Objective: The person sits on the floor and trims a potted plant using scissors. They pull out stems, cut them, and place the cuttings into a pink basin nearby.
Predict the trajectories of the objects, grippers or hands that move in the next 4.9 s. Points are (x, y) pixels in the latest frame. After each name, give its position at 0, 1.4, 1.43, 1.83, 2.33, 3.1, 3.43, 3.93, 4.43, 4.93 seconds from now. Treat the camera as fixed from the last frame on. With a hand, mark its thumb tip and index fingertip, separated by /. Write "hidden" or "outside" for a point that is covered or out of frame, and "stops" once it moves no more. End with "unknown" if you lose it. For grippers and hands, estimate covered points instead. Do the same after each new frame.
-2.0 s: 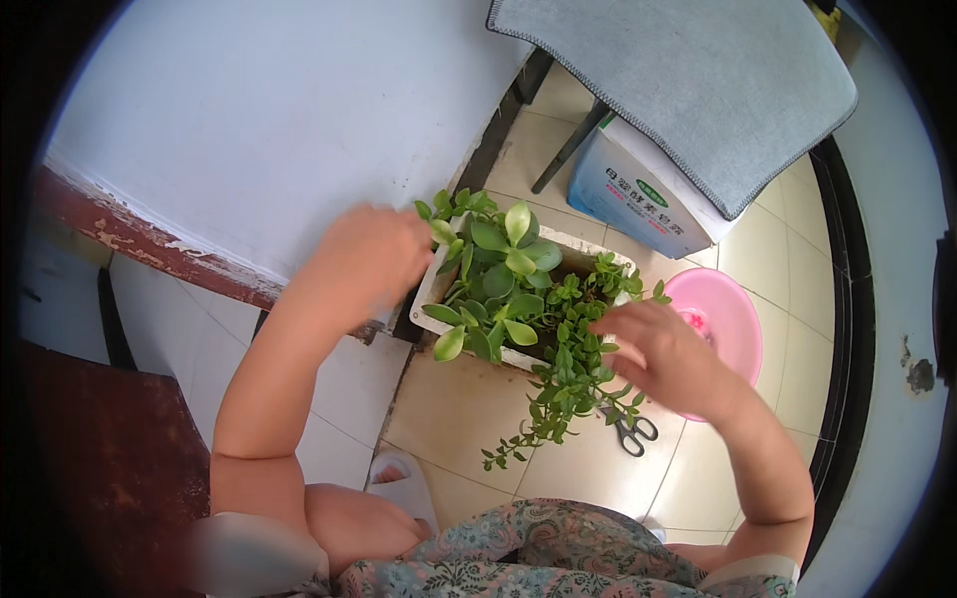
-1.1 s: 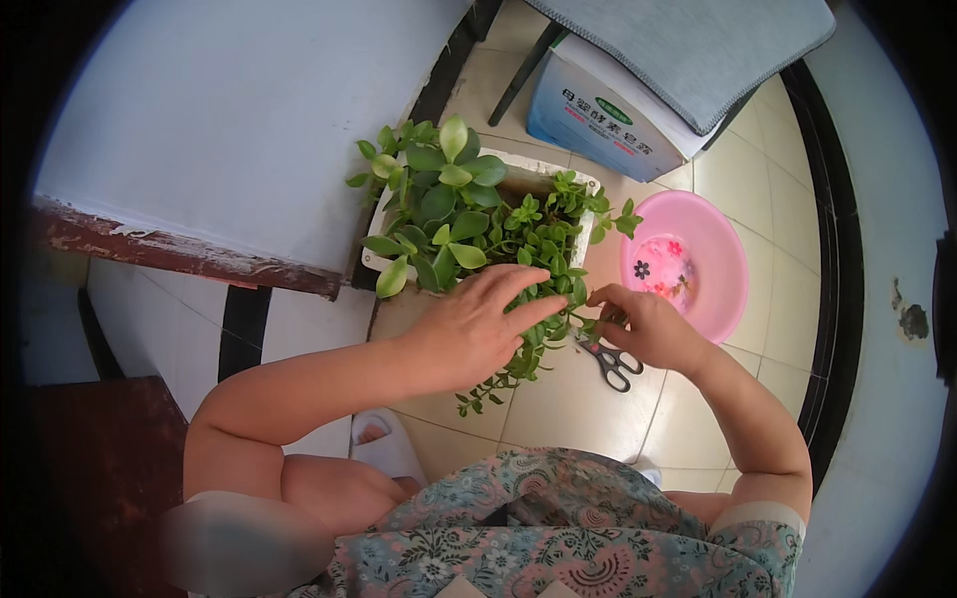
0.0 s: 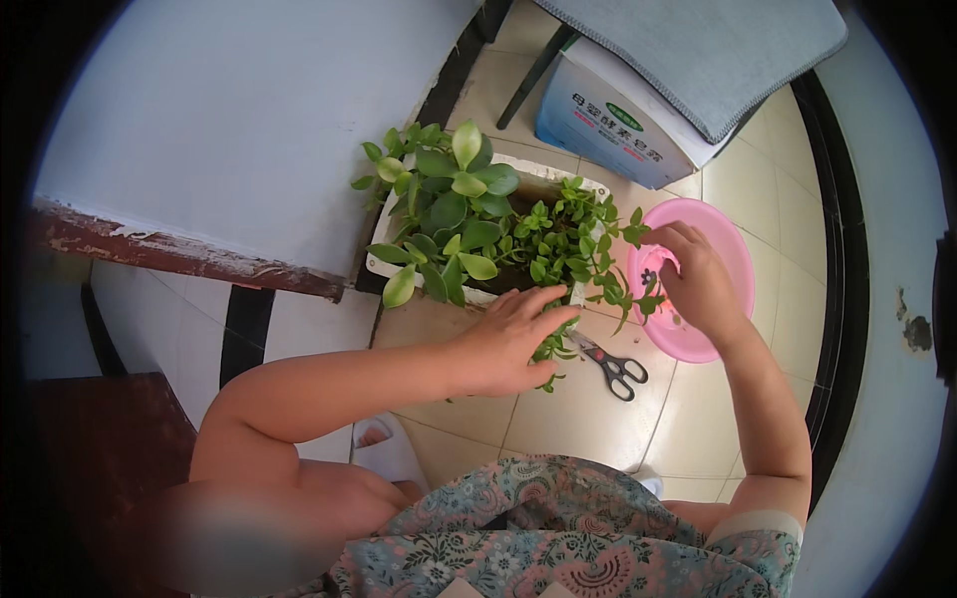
left hand: (542, 364)/(571, 307) (532, 361)/(566, 327) (532, 360)/(567, 327) (528, 359)/(565, 331) stops
right hand: (660, 270)/(641, 249) (577, 225)/(579, 220) (577, 224)/(579, 220) (583, 220)/(587, 216) (571, 220)/(582, 216) (591, 208)/(595, 203) (577, 220)/(580, 216) (568, 225)/(578, 216) (568, 222)/(573, 218) (575, 218)/(577, 214)

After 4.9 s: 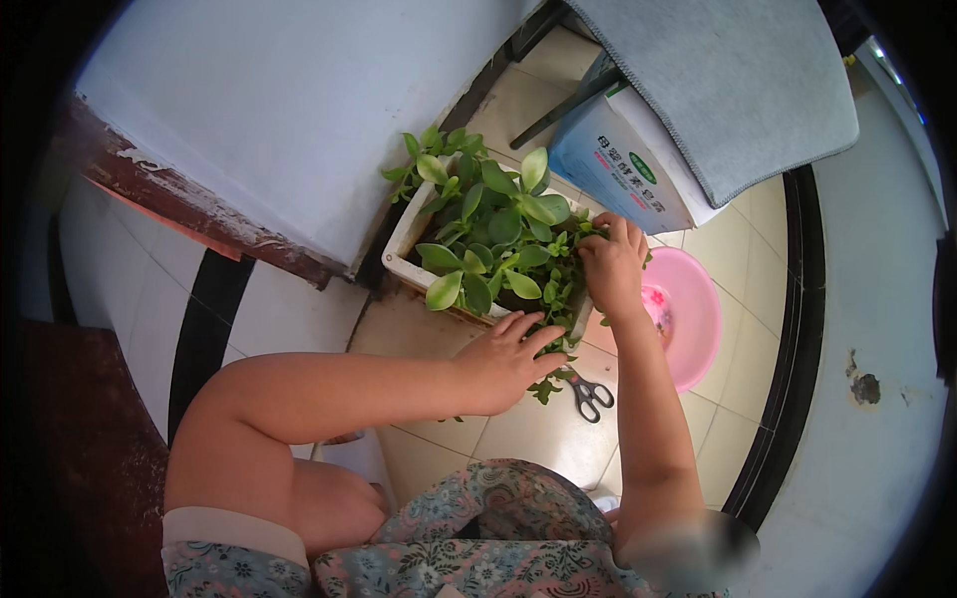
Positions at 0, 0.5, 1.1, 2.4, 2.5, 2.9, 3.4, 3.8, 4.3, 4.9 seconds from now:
left hand: (521, 373)/(560, 355) (523, 371)/(559, 355) (523, 372)/(558, 356) (524, 372)/(561, 356) (523, 371)/(562, 356) (523, 372)/(561, 356) (529, 377)/(563, 355) (539, 390)/(573, 361) stops
right hand: (585, 251)/(586, 247) (576, 253)/(584, 252) (578, 249)/(583, 244) (591, 258)/(590, 250) (592, 261)/(589, 252) (583, 257)/(581, 250) (593, 249)/(594, 243) (554, 291)/(554, 287) (552, 285)/(539, 281) (549, 282)/(548, 278)

